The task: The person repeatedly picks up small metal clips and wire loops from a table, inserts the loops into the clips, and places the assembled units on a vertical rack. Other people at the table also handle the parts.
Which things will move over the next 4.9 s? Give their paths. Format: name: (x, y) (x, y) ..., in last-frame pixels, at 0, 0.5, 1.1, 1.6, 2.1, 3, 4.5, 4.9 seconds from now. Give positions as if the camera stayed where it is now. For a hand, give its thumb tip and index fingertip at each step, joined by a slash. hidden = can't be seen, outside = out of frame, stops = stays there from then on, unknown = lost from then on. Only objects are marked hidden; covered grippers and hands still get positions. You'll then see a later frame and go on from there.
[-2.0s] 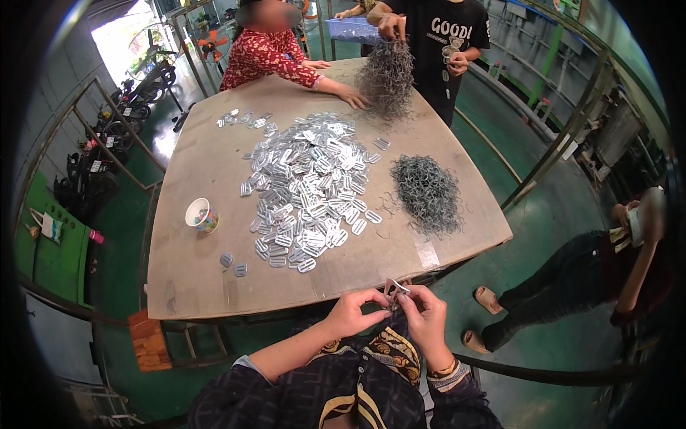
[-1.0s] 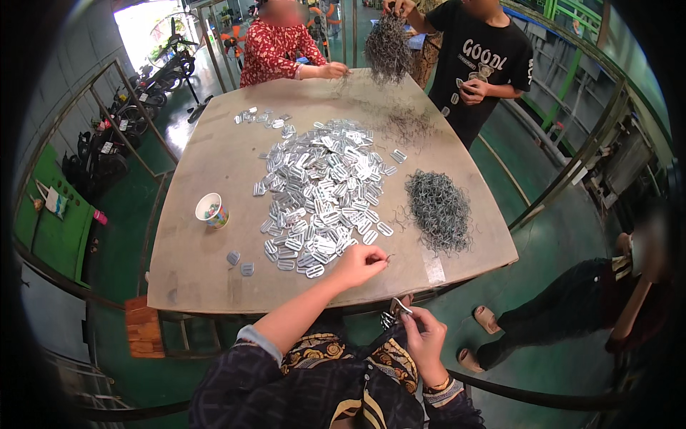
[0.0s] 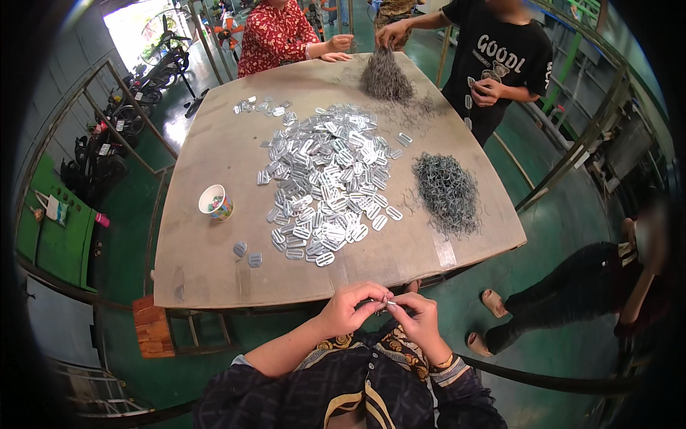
bunch of linked metal clips: (388, 305) (393, 317) (380, 309) (375, 307) (377, 304) (399, 295) (408, 306) (412, 308)
slotted silver metal clip: (404, 139) (404, 139) (404, 139) (399, 147) (391, 166) (407, 283) hidden hidden
left hand: (379, 305)/(382, 300) (383, 320)/(389, 314) (370, 317)/(375, 310) (365, 310)/(375, 301) (367, 307)/(376, 298) (390, 303)/(393, 296) (385, 217)/(385, 216) (406, 199)/(405, 201)
right hand: (391, 305)/(390, 300) (405, 197)/(409, 183) (390, 157)/(400, 147) (401, 157)/(402, 153) (390, 178)/(388, 178) (415, 297)/(401, 263) (417, 311)/(419, 303) (421, 312)/(424, 305)

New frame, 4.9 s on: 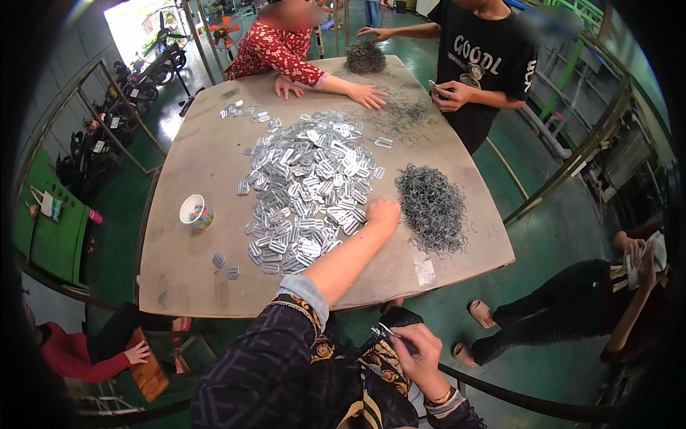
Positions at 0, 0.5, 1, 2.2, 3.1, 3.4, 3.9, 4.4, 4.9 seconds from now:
bunch of linked metal clips: (383, 332) (390, 324) (374, 321) (374, 322) (356, 340) (355, 332) (365, 321) (376, 321) (401, 315)
slotted silver metal clip: (343, 278) (343, 278) (343, 278) (343, 278) (349, 278) (362, 284) (369, 304) (385, 316) hidden
left hand: (389, 213)/(388, 215) (367, 207)/(368, 207) (387, 218)/(385, 219) (365, 327)/(366, 320) (349, 342)/(349, 339) (347, 333)/(347, 330) (359, 327)/(359, 322) (362, 309)/(366, 305) (392, 233)/(389, 233)
right hand: (393, 337)/(395, 331) (395, 330)/(399, 323) (386, 328)/(388, 321) (379, 326)/(384, 313) (359, 283)/(363, 274) (367, 293)/(367, 285) (372, 316)/(375, 309) (387, 325)/(389, 317) (412, 324)/(415, 318)

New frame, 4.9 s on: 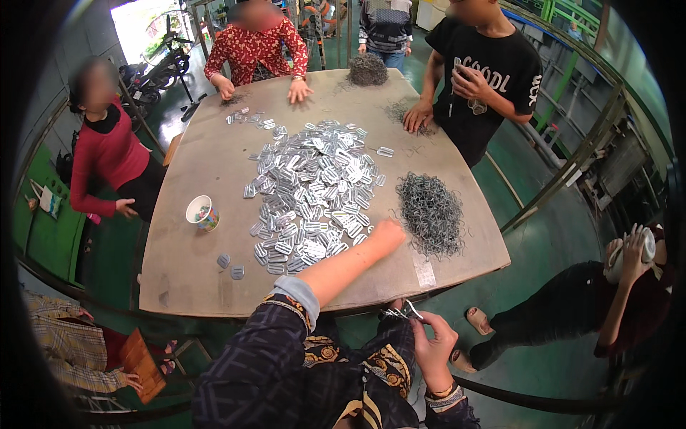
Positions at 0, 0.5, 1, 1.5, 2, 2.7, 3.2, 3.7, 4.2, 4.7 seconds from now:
bunch of linked metal clips: (404, 311) (402, 311) (391, 305) (377, 318) (375, 313) (372, 332) (370, 331) (370, 335) (368, 336) (381, 326)
thin wire loop: hidden (388, 242) (386, 297) hidden hidden hidden hidden hidden hidden hidden
left hand: (392, 237)/(390, 237) (385, 249)/(382, 248) (380, 306)/(377, 301) (377, 307)/(375, 302) (372, 304)/(370, 300) (366, 331)/(365, 326) (363, 333)/(361, 329) (363, 338)/(362, 333) (364, 340)/(362, 333) (373, 330)/(375, 322)
right hand: (414, 320)/(418, 314) (415, 314)/(418, 309) (398, 310)/(401, 304) (385, 315)/(389, 306) (378, 313)/(381, 304) (426, 258)/(432, 251) (392, 247)/(397, 244) (347, 232)/(351, 220) (357, 230)/(359, 227) (378, 332)/(382, 320)

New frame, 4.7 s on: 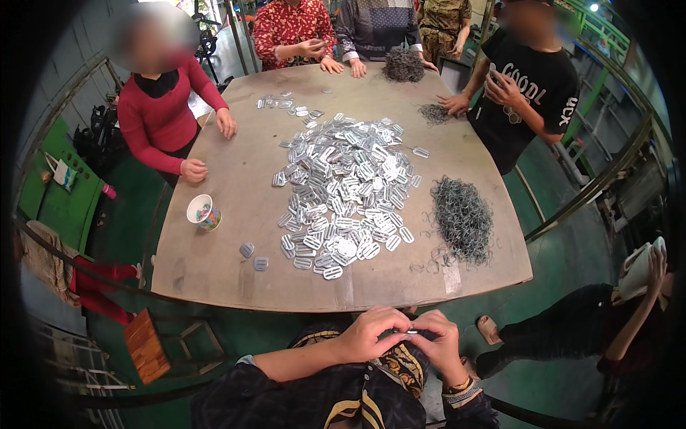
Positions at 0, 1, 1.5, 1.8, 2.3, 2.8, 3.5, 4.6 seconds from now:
bunch of linked metal clips: (409, 334) (404, 327) (409, 322) (404, 328) (402, 323) (389, 329) (399, 316) (423, 313)
slotted silver metal clip: (420, 152) (420, 152) (418, 193) (416, 223) (391, 280) (387, 283) (403, 299) hidden
left hand: (402, 337)/(405, 330) (389, 152)/(392, 149) (415, 157)/(414, 154) (412, 242)/(408, 232) (393, 327)/(402, 317) (384, 330)/(386, 326) (396, 322)/(396, 318) (416, 262)/(413, 260)
right hand: (404, 338)/(410, 327) (406, 341)/(411, 335) (414, 334)/(417, 326) (406, 337)/(411, 330) (401, 326)/(405, 320) (391, 293)/(393, 275) (403, 302)/(406, 305) (430, 317)/(435, 314)

